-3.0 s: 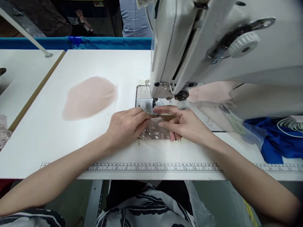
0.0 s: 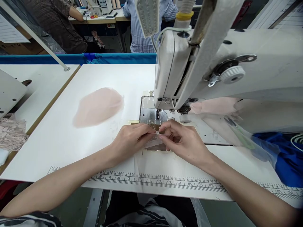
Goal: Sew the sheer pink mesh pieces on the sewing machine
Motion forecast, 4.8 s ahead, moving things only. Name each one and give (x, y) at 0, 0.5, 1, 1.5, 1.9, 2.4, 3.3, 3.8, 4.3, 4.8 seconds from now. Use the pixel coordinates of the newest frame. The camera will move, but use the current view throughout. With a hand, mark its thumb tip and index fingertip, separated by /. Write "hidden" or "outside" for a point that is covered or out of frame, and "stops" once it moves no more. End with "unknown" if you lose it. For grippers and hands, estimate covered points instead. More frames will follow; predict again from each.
sheer pink mesh piece: (151, 160) (152, 160) (151, 159) (153, 161) (159, 154) (165, 158) (167, 143) (165, 139) (165, 138) (165, 136)
left hand: (154, 132)/(153, 134) (154, 133)/(154, 134) (154, 133)/(152, 134) (156, 134)/(153, 136) (154, 135)/(156, 137) (155, 136)/(156, 129) (155, 134)/(163, 127) (156, 132)/(160, 126) (157, 131)/(159, 123) (157, 129)/(158, 121)
right hand: (160, 136)/(160, 135) (161, 136)/(160, 133) (161, 137)/(157, 135) (163, 133)/(157, 133) (165, 143)/(158, 149) (163, 130)/(161, 133) (165, 127)/(161, 123) (165, 126)/(161, 119) (166, 125)/(163, 118) (166, 123)/(163, 116)

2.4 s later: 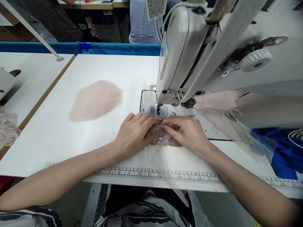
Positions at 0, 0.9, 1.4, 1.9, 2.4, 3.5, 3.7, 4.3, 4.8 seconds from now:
sheer pink mesh piece: (166, 153) (168, 138) (166, 134) (166, 133) (166, 131) (170, 119) (170, 118) (163, 128) (163, 127)
left hand: (156, 131)/(157, 124) (156, 129)/(164, 123) (157, 127)/(161, 121) (158, 126)/(160, 119) (158, 124)/(159, 116) (155, 115)/(158, 119) (155, 115)/(157, 120) (154, 129)/(161, 127) (154, 129)/(161, 124)
right hand: (164, 125)/(162, 128) (166, 122)/(162, 118) (166, 121)/(162, 114) (167, 120)/(164, 113) (167, 119)/(164, 111) (173, 117)/(166, 115) (172, 114)/(172, 121) (172, 128)/(169, 134) (173, 127)/(167, 131)

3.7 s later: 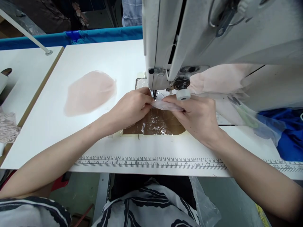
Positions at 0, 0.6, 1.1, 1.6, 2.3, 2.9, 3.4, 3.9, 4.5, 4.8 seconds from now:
sheer pink mesh piece: (165, 105) (159, 116) (159, 116) (158, 108) (156, 105) (156, 104) (156, 102) (155, 102) (156, 116) (146, 114)
left hand: (149, 103)/(152, 109) (149, 118)/(157, 116) (149, 118)/(157, 112) (148, 109)/(156, 104) (147, 110)/(154, 107) (148, 107)/(153, 104) (147, 104)/(153, 102) (146, 106)/(149, 99) (149, 112)/(148, 106) (137, 100)/(141, 94)
right hand: (166, 99)/(168, 108) (168, 115)/(165, 122) (169, 114)/(163, 119) (167, 108)/(160, 106) (166, 111)/(159, 107) (164, 109)/(160, 105) (163, 108)/(159, 103) (158, 111)/(164, 107) (182, 104)/(170, 107) (174, 113)/(157, 113)

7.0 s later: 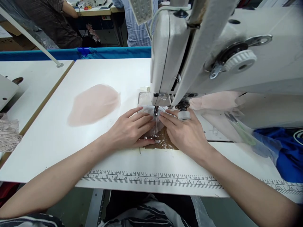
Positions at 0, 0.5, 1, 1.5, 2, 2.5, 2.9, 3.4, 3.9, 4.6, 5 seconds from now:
sheer pink mesh piece: (154, 116) (153, 114) (155, 116) (155, 115) (149, 112) (150, 112) (150, 111) (150, 111) (150, 109) (148, 105) (146, 104)
left hand: (156, 141)/(156, 123) (152, 131)/(155, 129) (160, 118)/(155, 115) (156, 118)/(156, 116) (151, 130)/(159, 125) (150, 130)/(159, 124) (150, 128)/(159, 123) (149, 130)/(156, 126) (152, 132)/(156, 126) (152, 127)/(156, 120) (143, 117)/(146, 113)
right hand: (169, 122)/(160, 117) (165, 123)/(159, 126) (160, 113)/(162, 116) (161, 113)/(162, 116) (163, 127)/(158, 131) (162, 126)/(159, 130) (162, 124)/(160, 127) (160, 127)/(157, 126) (160, 125)/(157, 122) (160, 123)/(157, 119) (163, 122)/(159, 117)

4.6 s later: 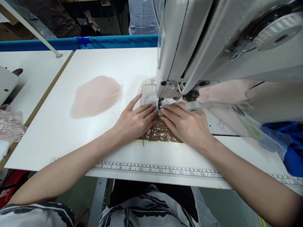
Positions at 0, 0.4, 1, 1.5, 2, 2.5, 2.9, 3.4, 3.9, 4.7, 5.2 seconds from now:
sheer pink mesh piece: (151, 98) (150, 96) (126, 164) (93, 154) (96, 98) stops
sheer pink mesh piece: (249, 125) (249, 125) (249, 125) (249, 125) (249, 125) (249, 125) (249, 125) (254, 121) (232, 123) (163, 145) (152, 163)
left hand: (156, 120)/(160, 113) (147, 109)/(149, 106) (136, 135)/(138, 144) (61, 146)/(82, 133) (92, 78)/(97, 75) (78, 72)/(85, 70) (128, 117)/(130, 114) (169, 130)/(170, 131) (169, 131)/(169, 131) (169, 129)/(163, 141) (160, 133)/(154, 150)
right hand: (165, 115)/(161, 112) (168, 115)/(163, 110) (153, 133)/(143, 136) (97, 132)/(103, 134) (110, 83)/(114, 79) (124, 94)/(120, 90) (208, 114)/(197, 110) (245, 107)/(238, 104) (236, 128)/(228, 126) (176, 133)/(179, 143) (173, 136)/(173, 125)

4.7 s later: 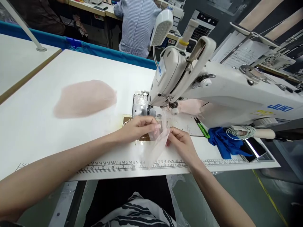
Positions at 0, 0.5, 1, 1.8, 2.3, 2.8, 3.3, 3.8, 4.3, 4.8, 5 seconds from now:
sheer pink mesh piece: (158, 137) (151, 150) (147, 142) (145, 141) (148, 137) (149, 136) (149, 137) (149, 137) (149, 139) (149, 138) (149, 135)
left hand: (162, 126)/(156, 135) (157, 128)/(152, 140) (145, 126)/(128, 128) (152, 125)/(145, 123) (145, 124)/(147, 123) (146, 124)/(146, 124) (145, 123)/(145, 124) (147, 124)/(141, 127) (149, 128)/(150, 128) (143, 126)/(144, 118) (145, 124)/(149, 122)
right hand: (165, 130)/(166, 139) (163, 132)/(161, 126) (160, 132)/(157, 132) (151, 128)/(150, 126) (152, 125)/(152, 127) (152, 124)/(150, 124) (152, 125)/(149, 124) (153, 126)/(148, 124) (156, 135)/(149, 138) (150, 122)/(148, 125) (151, 119)/(149, 122)

